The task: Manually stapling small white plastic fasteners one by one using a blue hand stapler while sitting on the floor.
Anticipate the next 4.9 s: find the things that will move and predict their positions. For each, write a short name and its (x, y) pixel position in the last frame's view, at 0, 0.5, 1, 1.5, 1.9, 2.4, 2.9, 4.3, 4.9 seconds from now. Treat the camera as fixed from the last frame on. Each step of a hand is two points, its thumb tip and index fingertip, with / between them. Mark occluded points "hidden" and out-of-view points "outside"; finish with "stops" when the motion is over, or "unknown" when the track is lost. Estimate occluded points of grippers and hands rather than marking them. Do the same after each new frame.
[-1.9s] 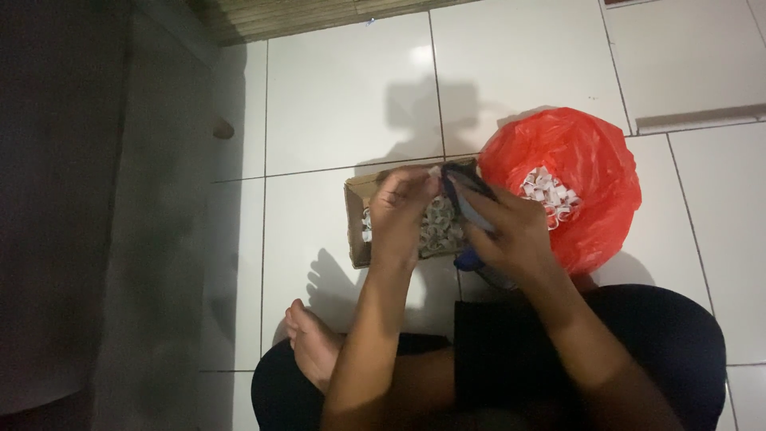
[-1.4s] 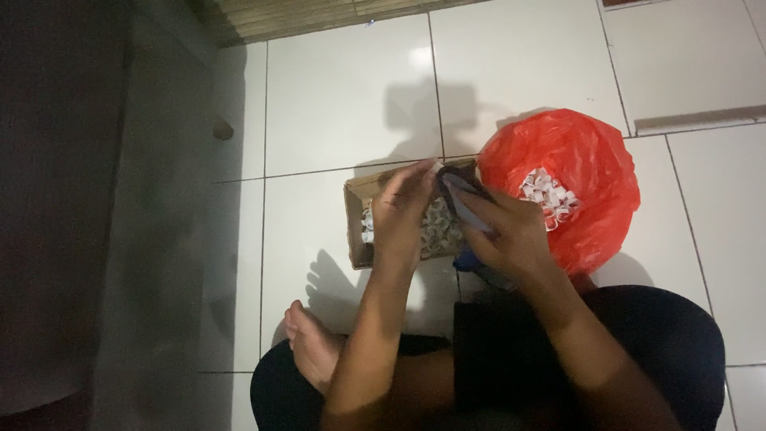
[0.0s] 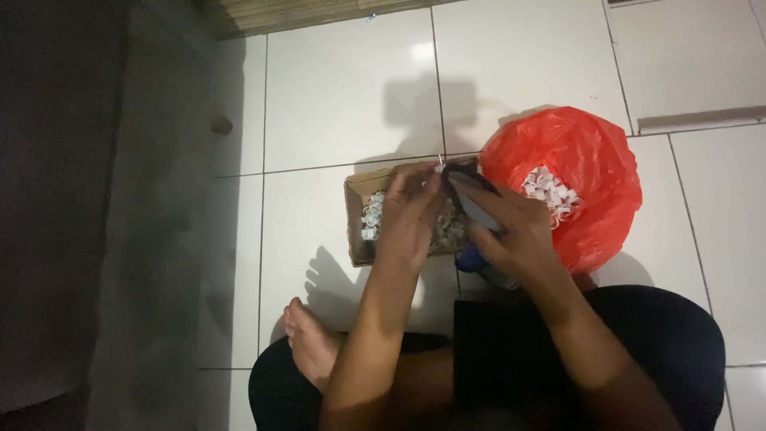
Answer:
small white plastic cable clip: (439, 168) (441, 169) (441, 174) (443, 176) (458, 178) (447, 175) (450, 176) (449, 177) (445, 169)
left hand: (437, 178)/(432, 168) (443, 178)/(435, 170) (443, 180)/(434, 168) (447, 185)/(438, 173) (452, 189)/(448, 177) (453, 186)/(445, 180) (449, 184)/(444, 173) (449, 183)/(447, 172) (442, 179)/(441, 171)
right hand: (467, 224)/(457, 193) (467, 220)/(465, 190) (464, 220)/(465, 191) (466, 220)/(464, 189) (466, 213)/(472, 177) (466, 210)/(468, 182) (466, 210)/(466, 185) (464, 214)/(467, 182) (464, 215)/(467, 195)

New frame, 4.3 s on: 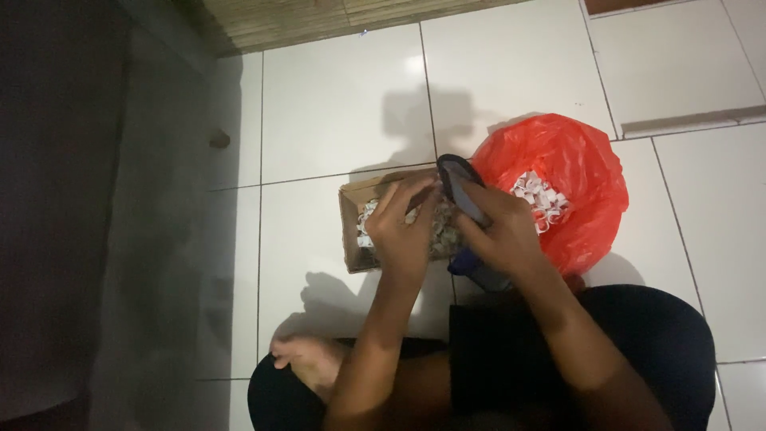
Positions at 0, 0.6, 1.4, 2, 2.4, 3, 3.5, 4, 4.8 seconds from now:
blue and grey cloth: (468, 206) (465, 209) (470, 205) (671, 187) (677, 213) (643, 199) (540, 232) (528, 209) (550, 225)
small white plastic cable clip: hidden hidden hidden hidden hidden hidden (464, 225) (460, 207) (436, 183)
left hand: (438, 187)/(435, 176) (431, 183)/(429, 175) (433, 186)/(430, 177) (481, 214)/(484, 189) (530, 217)/(521, 210) (541, 220)/(540, 208) (467, 229)/(468, 210) (454, 205)/(455, 193) (434, 192)/(428, 179)
right hand: (454, 217)/(456, 186) (454, 218)/(457, 199) (458, 205)/(460, 195) (760, 147)/(747, 154) (758, 139)/(753, 148) (690, 133)/(685, 139) (516, 226)/(512, 239) (507, 215)/(496, 215) (464, 226)/(459, 203)

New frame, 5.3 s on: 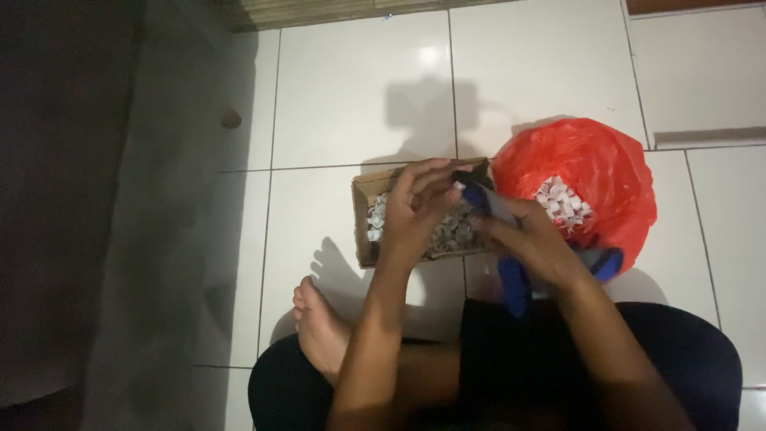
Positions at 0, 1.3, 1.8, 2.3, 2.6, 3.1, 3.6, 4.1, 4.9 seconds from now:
blue and grey cloth: (503, 227) (508, 238) (490, 218) (480, 203) (487, 215) (501, 241) (483, 203) (509, 214) (488, 205)
small white plastic cable clip: (458, 187) (462, 181) (457, 173) (455, 169) (455, 170) (460, 180) (451, 168) (446, 166) (447, 174)
left hand: (459, 189)/(446, 163) (464, 180)/(457, 146) (459, 176)/(455, 162) (456, 169)/(454, 159) (451, 171)/(454, 159) (461, 182)/(457, 155) (456, 174)/(444, 154) (448, 172)/(442, 159) (455, 176)/(442, 171)
right hand: (481, 229)/(474, 227) (493, 196)/(496, 223) (470, 226)/(469, 210) (474, 224)/(464, 185) (467, 227)/(464, 193) (485, 215)/(477, 207) (473, 214)/(464, 178) (479, 195)/(483, 203) (477, 213)/(473, 186)

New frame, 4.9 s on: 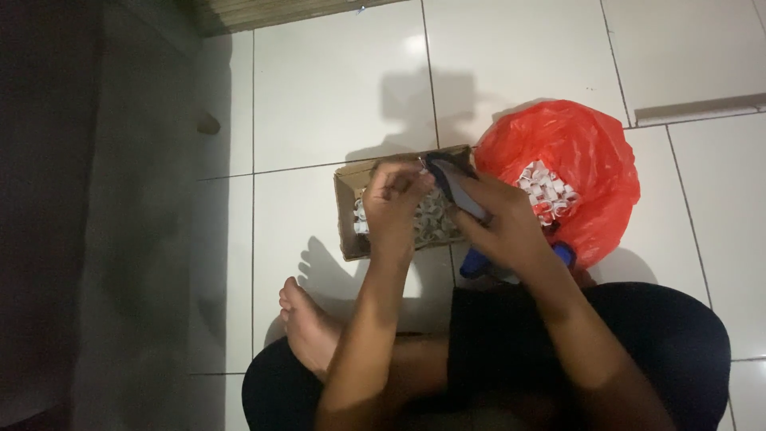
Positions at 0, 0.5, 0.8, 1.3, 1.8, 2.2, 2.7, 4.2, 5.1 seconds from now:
blue and grey cloth: (464, 201) (459, 198) (457, 201) (453, 202) (451, 203) (456, 203) (479, 204) (485, 198) (490, 195)
small white plastic cable clip: (424, 172) (417, 164) (417, 165) (414, 164) (412, 172) (415, 181) (439, 183) (444, 163) (461, 169)
left hand: (431, 174)/(419, 169) (422, 169)/(413, 169) (413, 170)/(410, 171) (413, 170)/(408, 175) (406, 169)/(410, 179) (398, 163)/(410, 167) (431, 173)/(426, 177) (441, 171)/(439, 157) (461, 178)/(456, 166)
right hand: (454, 210)/(448, 183) (452, 211)/(443, 183) (451, 215)/(442, 188) (447, 211)/(435, 186) (445, 213)/(429, 183) (449, 214)/(438, 190) (444, 195)/(452, 177) (461, 187)/(471, 197) (457, 183)/(486, 207)

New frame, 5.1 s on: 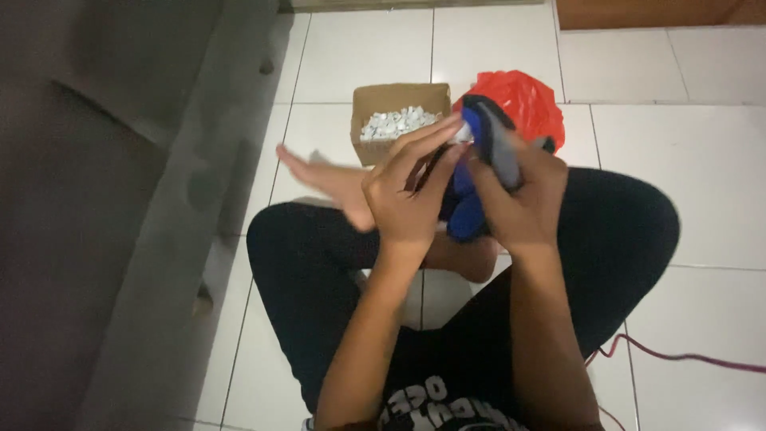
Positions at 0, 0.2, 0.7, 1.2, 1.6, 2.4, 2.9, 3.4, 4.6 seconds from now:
blue and grey cloth: (488, 162) (504, 176) (511, 218) (561, 244) (552, 242) (553, 235) (550, 224) (518, 239) (536, 277)
small white plastic cable clip: (463, 133) (481, 148) (488, 199) (431, 172) (429, 196) hidden hidden hidden hidden
small white plastic cable clip: hidden hidden hidden hidden hidden hidden (437, 188) (474, 189) (497, 256)
left hand: (463, 143)/(459, 129) (482, 159)/(474, 143) (480, 207)/(481, 186) (429, 185)/(427, 168) (432, 196)/(430, 191) (414, 202)/(413, 198) (440, 195)/(432, 181) (475, 206)/(460, 178) (501, 266)/(490, 259)
right hand: (459, 151)/(485, 173) (492, 160)/(502, 181) (499, 206)/(501, 222) (548, 192)/(543, 162) (522, 208)/(529, 197) (516, 210)/(522, 194) (527, 191)/(531, 171) (479, 202)/(495, 190) (511, 285)/(517, 250)

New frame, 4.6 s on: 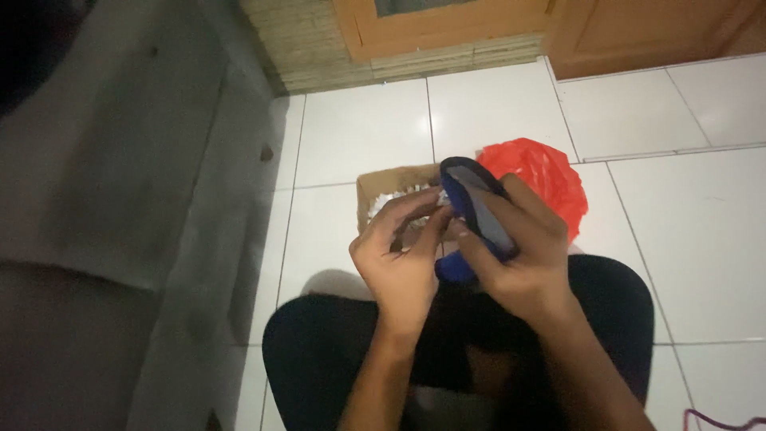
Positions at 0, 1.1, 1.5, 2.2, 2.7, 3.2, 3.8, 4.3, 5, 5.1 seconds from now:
blue and grey cloth: (475, 218) (468, 246) (441, 190) (438, 175) (437, 181) (437, 183) (438, 192) (435, 191) (437, 190) (445, 186)
small white plastic cable clip: (444, 198) (431, 220) (412, 178) (415, 167) (409, 171) (412, 175) (401, 166) (406, 170) (408, 173) (417, 175)
left hand: (449, 208)/(437, 196) (439, 235)/(423, 209) (416, 188)/(408, 172) (419, 183)/(407, 166) (413, 186)/(402, 169) (416, 189)/(407, 173) (408, 179)/(398, 155) (410, 190)/(405, 157) (413, 186)/(398, 169) (417, 186)/(399, 163)
right hand: (458, 226)/(461, 198) (461, 271)/(449, 212) (438, 209)/(430, 176) (432, 194)/(425, 167) (432, 203)/(425, 171) (430, 203)/(425, 177) (437, 215)/(430, 177) (434, 214)/(420, 181) (436, 207)/(424, 172) (435, 200)/(434, 167)

